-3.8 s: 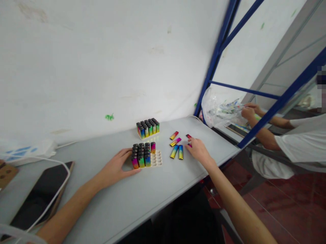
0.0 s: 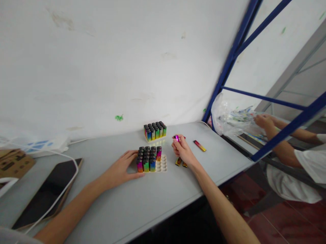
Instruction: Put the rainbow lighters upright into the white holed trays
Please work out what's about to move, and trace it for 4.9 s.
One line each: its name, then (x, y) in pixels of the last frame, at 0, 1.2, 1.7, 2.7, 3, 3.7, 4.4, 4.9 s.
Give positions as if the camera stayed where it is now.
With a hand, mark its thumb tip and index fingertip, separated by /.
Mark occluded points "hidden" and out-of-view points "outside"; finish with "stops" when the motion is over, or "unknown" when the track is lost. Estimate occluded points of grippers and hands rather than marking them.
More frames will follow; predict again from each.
magenta and gold lighter: (177, 140) (163, 156) (160, 156) (159, 158) (159, 158) (159, 158) (159, 158) hidden
blue and gold lighter: (179, 161) (179, 161) (179, 161) (179, 161) (184, 157) (176, 142) (175, 143) (163, 159)
right hand: (171, 138)/(173, 142) (162, 153)/(168, 162) (158, 161)/(162, 160) (179, 140)/(182, 140) (184, 154)/(187, 150) (175, 135)/(173, 140) (170, 141)/(172, 148) (162, 156)/(169, 165)

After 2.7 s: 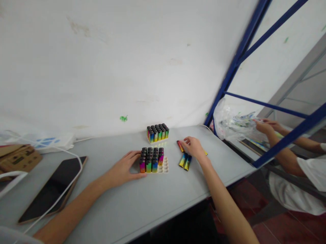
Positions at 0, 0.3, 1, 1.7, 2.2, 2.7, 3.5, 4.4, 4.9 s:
blue and gold lighter: (183, 160) (186, 159) (180, 144) (178, 146) (166, 161) (162, 162) (162, 162) (162, 162) hidden
blue and gold lighter: (188, 163) (188, 163) (188, 163) (188, 163) (188, 163) (188, 163) (177, 152) (169, 172) (164, 169)
right hand: (181, 143)/(183, 143) (185, 157)/(188, 153) (178, 137)/(176, 142) (173, 143)/(174, 150) (165, 158)/(171, 167) (179, 154)/(180, 153) (173, 151)/(175, 160) (167, 162)/(171, 170) (160, 165)/(164, 167)

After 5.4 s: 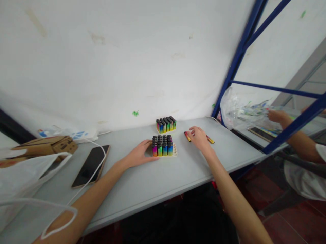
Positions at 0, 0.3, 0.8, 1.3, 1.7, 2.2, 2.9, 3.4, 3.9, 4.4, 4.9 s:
red and gold lighter: (187, 136) (185, 130) (183, 133) (182, 134) (177, 138) (174, 143) stops
red and gold lighter: (210, 140) (210, 140) (210, 140) (210, 140) (210, 140) (210, 140) (199, 135) (188, 136) (186, 141) (177, 145) (172, 144)
left hand: (159, 158)/(157, 145) (159, 158)/(157, 145) (158, 158)/(157, 146) (157, 157)/(157, 144) (155, 158)/(155, 145) (153, 164)/(154, 146) (157, 162)/(157, 145) stops
right hand: (187, 132)/(187, 132) (181, 131)/(182, 131) (175, 128)/(181, 136) (174, 132)/(177, 138) (172, 135)/(176, 141) (170, 148)/(173, 149) (194, 127)/(193, 130) (181, 132)/(183, 140) (179, 140)/(186, 146) (174, 143)/(179, 149) (170, 147)/(177, 149)

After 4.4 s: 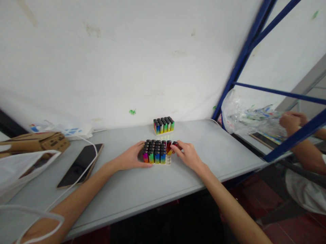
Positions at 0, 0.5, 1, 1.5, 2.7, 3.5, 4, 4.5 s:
white holed tray of rainbow lighters: (156, 152) (156, 152) (166, 134) (163, 144) (154, 147) (153, 149) stops
white holed tray of rainbow lighters: (164, 126) (164, 126) (164, 126) (158, 133) (153, 132) stops
red and gold lighter: (173, 148) (168, 146) hidden hidden (165, 143) (165, 143) (165, 143) hidden
yellow lighter with black top: hidden hidden hidden (162, 124) (183, 137) (178, 143) (171, 150) (166, 148)
left hand: (152, 165)/(154, 146) (152, 164)/(153, 146) (164, 145)/(152, 128) (159, 159)/(152, 133) (151, 160)/(148, 138) stops
right hand: (170, 146)/(175, 152) (166, 149)/(174, 151) (177, 115)/(173, 121) (170, 129)/(163, 129) (180, 133)/(182, 137) (172, 143)/(178, 151) (168, 145)/(174, 153) (163, 148)/(163, 147)

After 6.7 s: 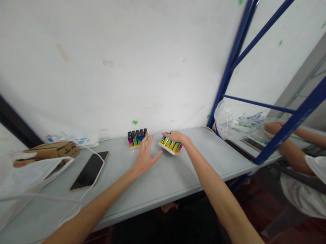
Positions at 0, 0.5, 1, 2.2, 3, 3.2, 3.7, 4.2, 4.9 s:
white holed tray of rainbow lighters: (171, 144) (168, 148) (167, 150) (165, 150) stops
bunch of rainbow lighters: hidden hidden (171, 148) (184, 150) (172, 149) (173, 149) (172, 149) (174, 150) (184, 148)
left hand: (161, 150)/(154, 135) (173, 157)/(166, 137) (172, 159)/(165, 138) (171, 158)/(165, 139) (171, 159)/(162, 136) (171, 159)/(163, 136) (171, 160)/(162, 136) (171, 160)/(162, 136) (173, 161)/(165, 137)
right hand: (161, 135)/(169, 138) (164, 136)/(169, 139) (166, 138)/(169, 142) (182, 139)/(182, 142) (166, 147)/(163, 146) (172, 143)/(170, 144) (170, 140)/(166, 140) (173, 142)/(170, 145) (167, 148)/(167, 150)

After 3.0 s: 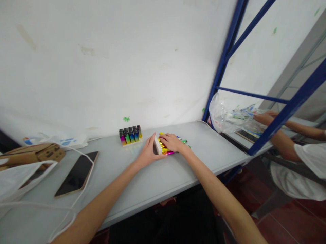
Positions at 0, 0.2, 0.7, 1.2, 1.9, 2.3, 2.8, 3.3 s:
white holed tray of rainbow lighters: (158, 146) (159, 147) (158, 147) (158, 147) (159, 147) (157, 146) (155, 146) (148, 142)
bunch of rainbow lighters: (167, 145) (168, 146) (167, 146) (169, 146) (180, 143) (182, 143) (183, 144) (186, 143)
left hand: (167, 156)/(156, 133) (166, 156)/(157, 133) (167, 156)/(156, 133) (166, 156)/(156, 133) (168, 158)/(159, 134) (165, 158)/(157, 135) (164, 156)/(157, 137) (157, 145)/(148, 136)
right hand: (161, 144)/(158, 142) (167, 140)/(165, 141) (164, 136)/(160, 136) (168, 139)/(165, 141) (162, 144)/(162, 146) (160, 146)/(160, 147) (158, 151)/(158, 148) (160, 148)/(160, 146)

